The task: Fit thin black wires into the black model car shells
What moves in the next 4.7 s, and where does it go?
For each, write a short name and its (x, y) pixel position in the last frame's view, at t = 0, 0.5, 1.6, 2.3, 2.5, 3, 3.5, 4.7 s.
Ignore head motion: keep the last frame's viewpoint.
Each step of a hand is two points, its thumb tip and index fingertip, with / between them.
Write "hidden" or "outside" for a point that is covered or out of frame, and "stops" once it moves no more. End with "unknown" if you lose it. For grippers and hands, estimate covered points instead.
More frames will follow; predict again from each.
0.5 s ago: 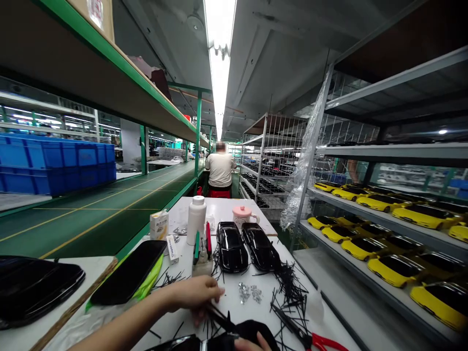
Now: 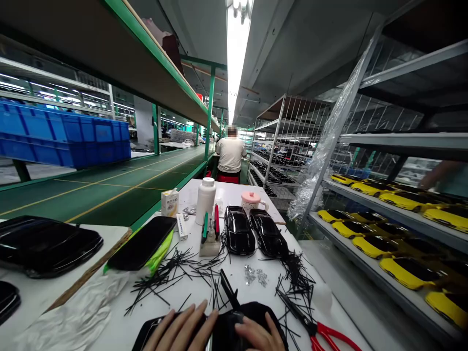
black model car shell: hidden (215, 350) outside outside outside outside outside outside
black tweezers: hidden hidden outside outside (260, 350) outside (287, 334) hidden

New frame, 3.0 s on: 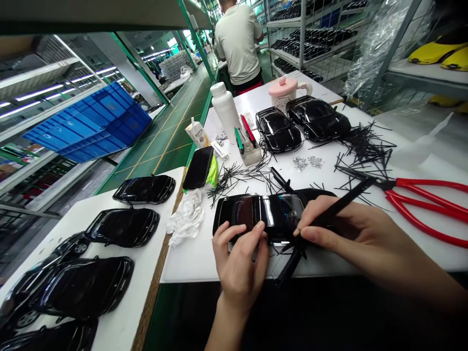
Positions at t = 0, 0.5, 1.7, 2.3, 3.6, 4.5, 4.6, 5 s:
black tweezers: (338, 206) (341, 192) hidden hidden (334, 202) stops
thin black wire: hidden hidden (297, 238) (268, 230) (274, 245) (304, 255) (304, 256) (303, 259)
left hand: (255, 239)/(263, 228) (255, 229)/(263, 232) (285, 245)/(285, 251) (257, 238)/(255, 242) (263, 245)/(269, 266) (287, 255)/(271, 288) (290, 257)/(270, 290) (290, 258)/(269, 290)
right hand: (298, 230)/(301, 234) (357, 199)/(360, 201) (301, 233)/(313, 239) (286, 252)/(296, 261) (336, 289)/(320, 298) (303, 260)/(314, 264) (306, 262)/(315, 264) (304, 267)/(313, 268)

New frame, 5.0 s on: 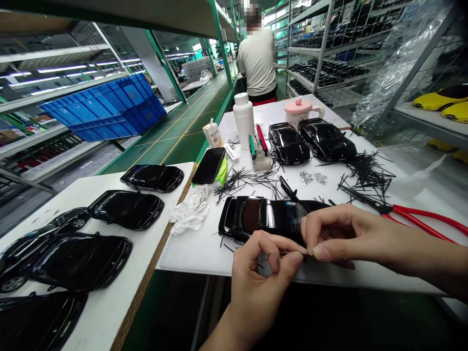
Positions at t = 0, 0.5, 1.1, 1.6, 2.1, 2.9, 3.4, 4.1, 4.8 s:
thin black wire: (307, 253) (306, 253) (309, 254) (311, 256) (310, 263) (302, 241) (293, 234) (271, 235) (284, 242)
left hand: (294, 253)/(273, 277) (293, 254)/(273, 281) (296, 257)/(275, 283) (302, 261)/(280, 284) (292, 266)/(293, 303) (271, 243)/(267, 258) (261, 238)/(261, 250) (267, 237)/(263, 258) (270, 240)/(260, 225)
right hand: (310, 257)/(314, 263) (304, 258)/(318, 258) (314, 257)/(317, 266) (324, 254)/(327, 272) (327, 267)/(314, 285) (335, 251)/(336, 272) (329, 252)/(333, 273) (280, 236)/(276, 241) (296, 242)/(291, 248)

